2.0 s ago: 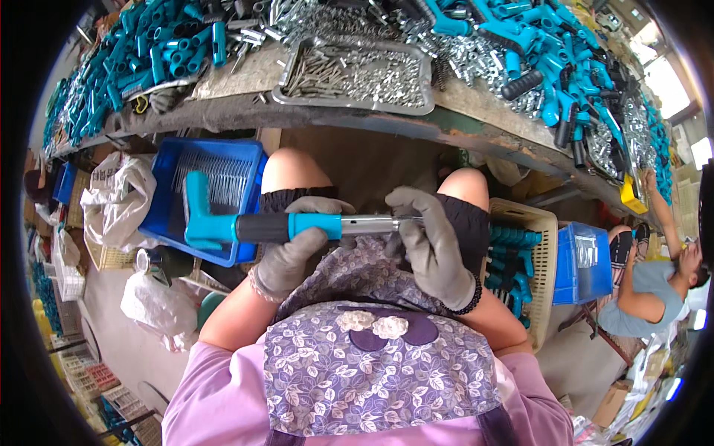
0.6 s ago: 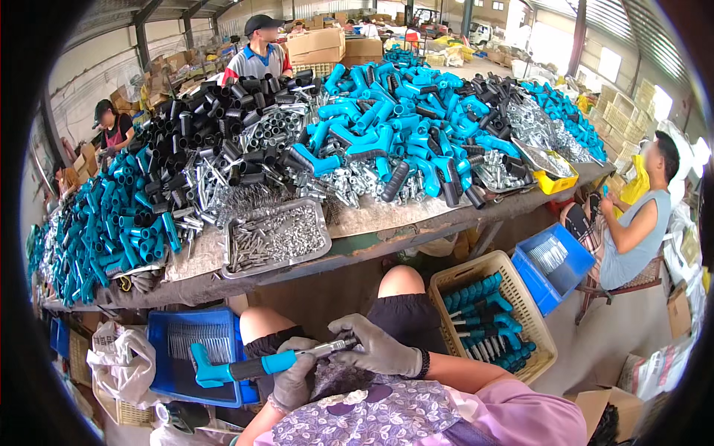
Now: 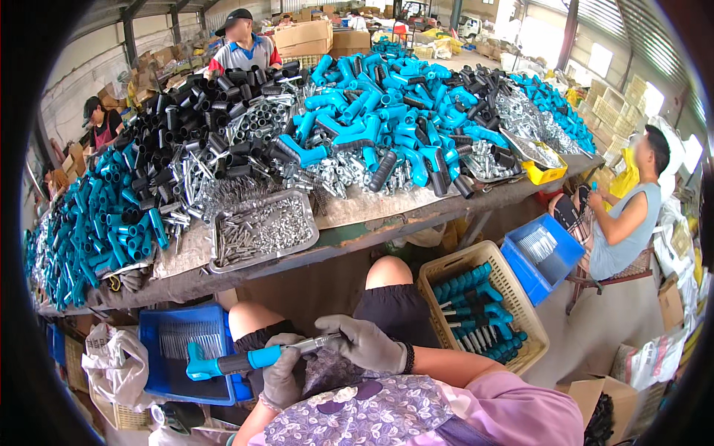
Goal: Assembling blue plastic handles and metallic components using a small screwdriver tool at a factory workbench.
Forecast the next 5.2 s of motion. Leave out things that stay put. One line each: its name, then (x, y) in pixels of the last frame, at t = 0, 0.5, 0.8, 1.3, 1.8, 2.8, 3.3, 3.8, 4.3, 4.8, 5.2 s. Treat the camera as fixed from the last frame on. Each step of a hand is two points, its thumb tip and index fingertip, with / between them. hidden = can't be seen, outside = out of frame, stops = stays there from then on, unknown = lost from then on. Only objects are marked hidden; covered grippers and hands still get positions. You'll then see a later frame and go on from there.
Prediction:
assembled teal handle with black grip and metal shaft: (251, 359) (254, 359) (253, 358) (244, 350) (240, 347) (350, 298) (342, 292) (346, 299) (350, 307) (469, 319) (491, 335)
left hand: (294, 352)/(297, 343) (295, 351)/(297, 340) (296, 350)/(297, 340) (306, 351)/(306, 342) (299, 349)/(304, 340) (314, 306)/(313, 302) (321, 296)/(314, 294) (350, 321)/(349, 315) (339, 316)/(345, 298) (391, 334)/(399, 304) (343, 323)/(344, 299)
right hand: (327, 337)/(320, 319) (325, 342)/(323, 330) (323, 343)/(324, 335) (328, 344)/(326, 339) (322, 342)/(321, 339) (361, 294)/(365, 288) (356, 293)/(353, 279) (352, 312)/(358, 308) (357, 314)/(364, 307) (508, 321)/(513, 311) (514, 335)/(523, 327)

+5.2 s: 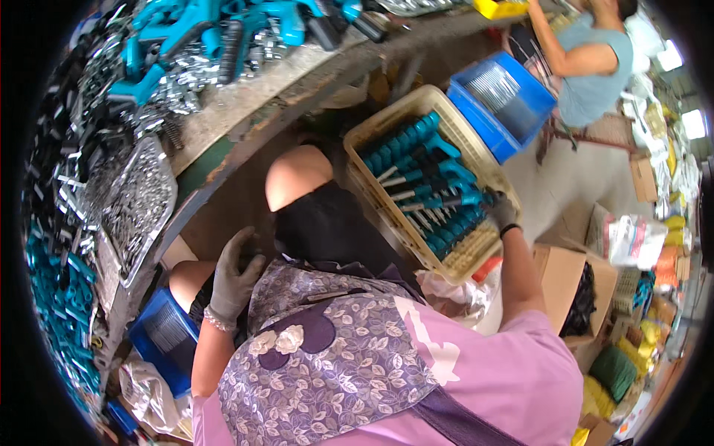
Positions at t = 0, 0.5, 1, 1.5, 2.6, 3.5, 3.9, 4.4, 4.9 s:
assembled teal handle with black grip and metal shaft: (455, 200) (441, 167) hidden hidden hidden hidden hidden hidden hidden
slotted metal tube: hidden hidden hidden hidden (123, 272) (225, 305) (241, 329) (211, 303) (182, 316)
small coil spring: hidden hidden hidden hidden hidden hidden hidden (120, 159) (177, 301)
left hand: (263, 262)/(253, 232) (238, 295)/(227, 274) (213, 303)/(204, 282) (96, 262)/(90, 254) (99, 289)/(96, 268) (241, 303)/(230, 285) (244, 336)/(234, 328) (213, 317)/(212, 315) (185, 328)/(181, 310)
right hand: (482, 200)/(491, 189) (409, 192)/(415, 190) (117, 124)/(118, 122) (118, 122)/(123, 114) (138, 218)/(139, 213) (216, 303)/(218, 291) (155, 228)/(165, 223) (123, 165)/(115, 152) (182, 307)/(168, 295)

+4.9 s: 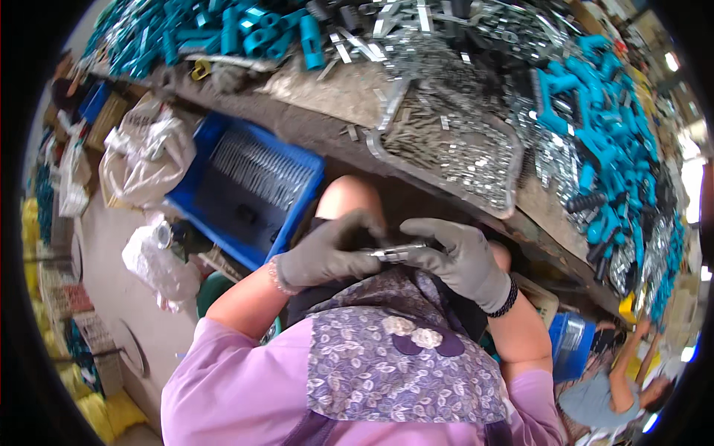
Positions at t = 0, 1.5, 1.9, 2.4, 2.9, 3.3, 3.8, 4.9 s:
slotted metal tube: (388, 253) (323, 196) (405, 230) (424, 260) (430, 278) (430, 279) (439, 280) (420, 263)
metal plunger with thin rod: hidden (346, 225) (416, 263) (475, 273) (477, 277) (473, 278) (462, 280) (442, 259)
small coil spring: (413, 248) (336, 184) (418, 220) (445, 251) (452, 277) (453, 278) hidden hidden
left hand: (376, 262)/(381, 240) (325, 239)/(321, 233) (401, 269)/(396, 269) (414, 281)/(431, 252) (415, 290)/(419, 268) (418, 289)/(417, 269) (426, 287)/(422, 270) (403, 271)/(397, 262)
right hand: (414, 259)/(408, 229) (389, 256)/(393, 217) (407, 274)/(407, 253) (472, 276)/(474, 269) (467, 278)/(472, 274) (461, 277)/(465, 274) (469, 273)/(463, 273) (585, 164)/(607, 169)

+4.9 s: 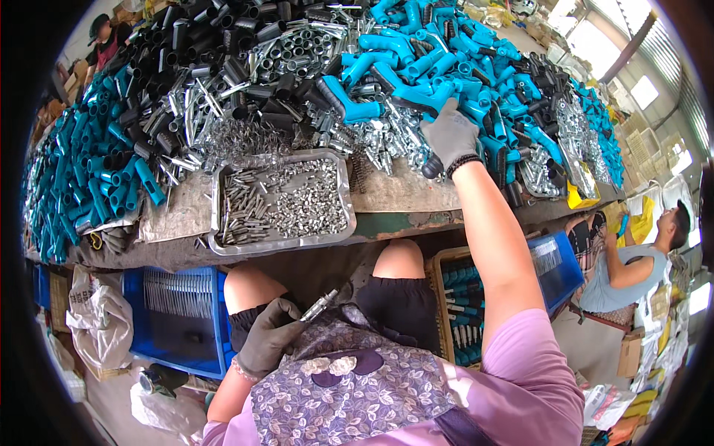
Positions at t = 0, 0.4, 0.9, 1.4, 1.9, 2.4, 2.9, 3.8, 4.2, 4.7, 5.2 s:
slotted metal tube: (314, 310) (303, 311) (288, 319) (303, 335) (294, 340) (297, 347) (287, 352) (266, 362) (273, 360) (272, 354) (271, 349)
metal plunger with thin rod: (330, 297) (319, 295) (311, 290) hidden hidden hidden hidden hidden hidden hidden hidden
teal slotted plastic sleeve: hidden (482, 125) (352, 297) (355, 299) (332, 314) (325, 328) (290, 318) (270, 310) (282, 308) (288, 315) (277, 294)
left hand: (302, 324)/(295, 320) (293, 325)/(288, 319) (282, 316)/(280, 318) (295, 328)/(292, 331) (300, 323)/(301, 327) (299, 324)/(304, 313) (291, 333)/(304, 311) (269, 325)/(286, 308) (278, 324)/(294, 311) (285, 333)/(294, 305) (261, 314)/(274, 285)
right hand: (426, 122)/(453, 108) (473, 142)/(484, 123) (375, 309)/(366, 294) (383, 293)/(378, 287) (345, 308)/(340, 299) (333, 322)/(331, 316) (286, 291)/(282, 283) (287, 298)/(280, 291) (295, 314)/(292, 309) (304, 324)/(289, 290) (293, 229)/(276, 222)

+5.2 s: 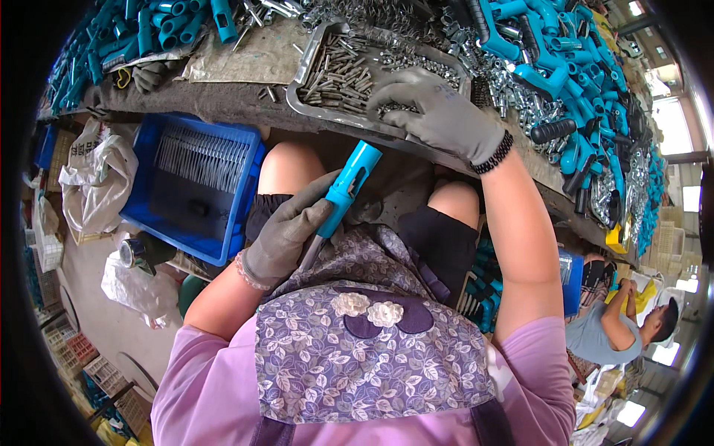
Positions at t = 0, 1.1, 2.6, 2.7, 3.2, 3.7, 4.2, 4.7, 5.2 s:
slotted metal tube: (314, 251) (321, 250) (335, 249) (332, 250) (325, 248) (326, 242) (329, 242) (331, 239) hidden
teal slotted plastic sleeve: (348, 186) (347, 180) (359, 177) (355, 177) (345, 175) (346, 167) (349, 169) (355, 163) (379, 176)
left hand: (326, 204)/(342, 174) (338, 198)/(351, 186) (348, 187)/(359, 167) (341, 188)/(354, 170) (331, 185)/(344, 167) (335, 177)/(347, 159) (337, 178)/(346, 158) (339, 176)/(359, 152) (362, 203)/(369, 158)
right hand: (394, 121)/(377, 105) (400, 92)/(404, 88) (413, 104)/(416, 93) (405, 84)/(407, 74) (405, 106)/(402, 103) (408, 97)/(408, 90) (394, 99)/(399, 96) (394, 162)/(396, 151) (381, 204)/(389, 187)

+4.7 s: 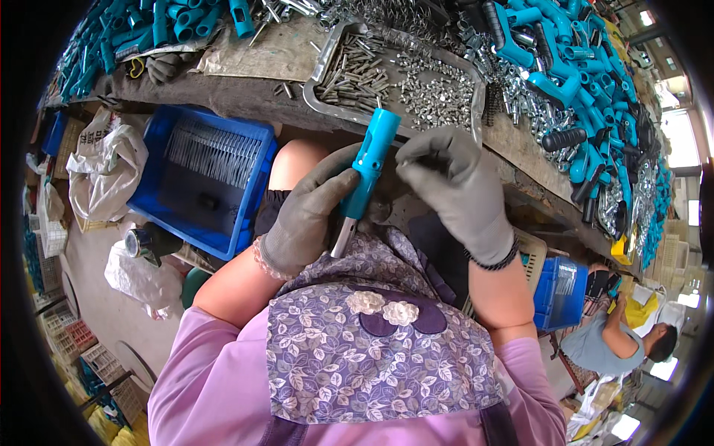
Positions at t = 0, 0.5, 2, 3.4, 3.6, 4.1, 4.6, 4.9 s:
slotted metal tube: (343, 237) hidden (338, 242) (336, 210) (314, 215) (319, 249) (358, 257) hidden
teal slotted plastic sleeve: (369, 163) (393, 177) (360, 167) (323, 133) (293, 136) (332, 172) (411, 229) (424, 196)
black plastic grip sleeve: hidden hidden hidden hidden hidden (464, 7) (430, 215) (429, 187)
left hand: (354, 175)/(374, 152) (375, 203)/(383, 159) (338, 147)/(368, 175) (294, 130)/(348, 135) (271, 137)/(310, 135) (308, 164)/(349, 178) (405, 215)/(420, 221) (431, 205)/(434, 197)
right hand: (409, 164)/(411, 152) (394, 205)/(402, 188) (421, 120)/(423, 111) (320, 218)/(321, 244) (329, 182)/(347, 183) (458, 14)/(465, 4) (441, 232)/(442, 181) (483, 142)/(484, 130)

